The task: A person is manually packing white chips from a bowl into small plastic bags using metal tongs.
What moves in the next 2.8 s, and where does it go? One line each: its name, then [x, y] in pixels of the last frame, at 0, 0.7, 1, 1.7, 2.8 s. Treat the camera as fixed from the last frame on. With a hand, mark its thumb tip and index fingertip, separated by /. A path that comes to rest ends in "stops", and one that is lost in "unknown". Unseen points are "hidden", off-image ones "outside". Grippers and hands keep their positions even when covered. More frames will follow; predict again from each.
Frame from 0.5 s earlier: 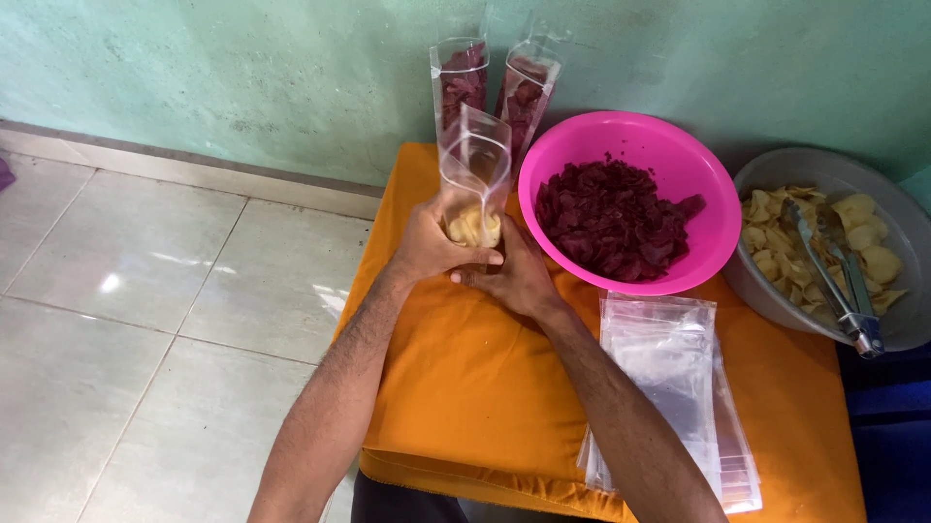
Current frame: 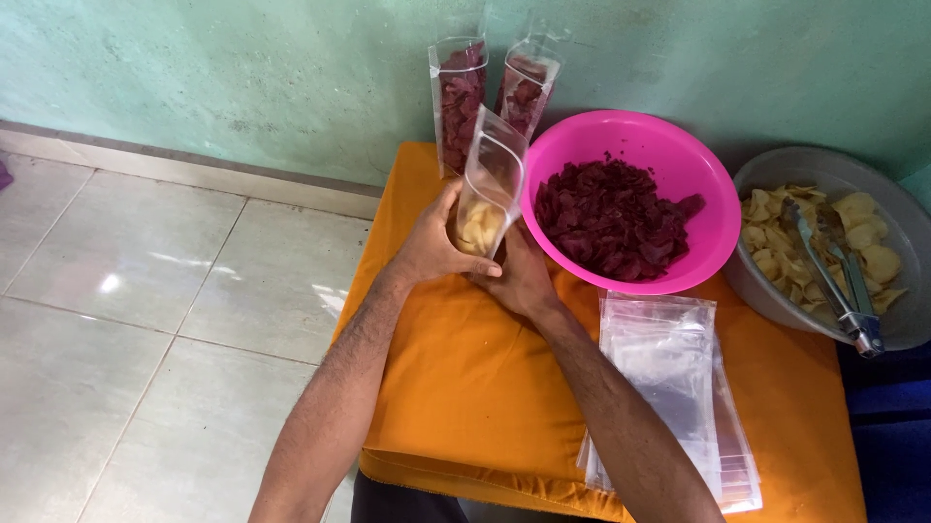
left hand: [499, 275]/[481, 183] [503, 274]/[466, 165] [502, 263]/[475, 182] [507, 282]/[487, 202] [503, 266]/[485, 209]

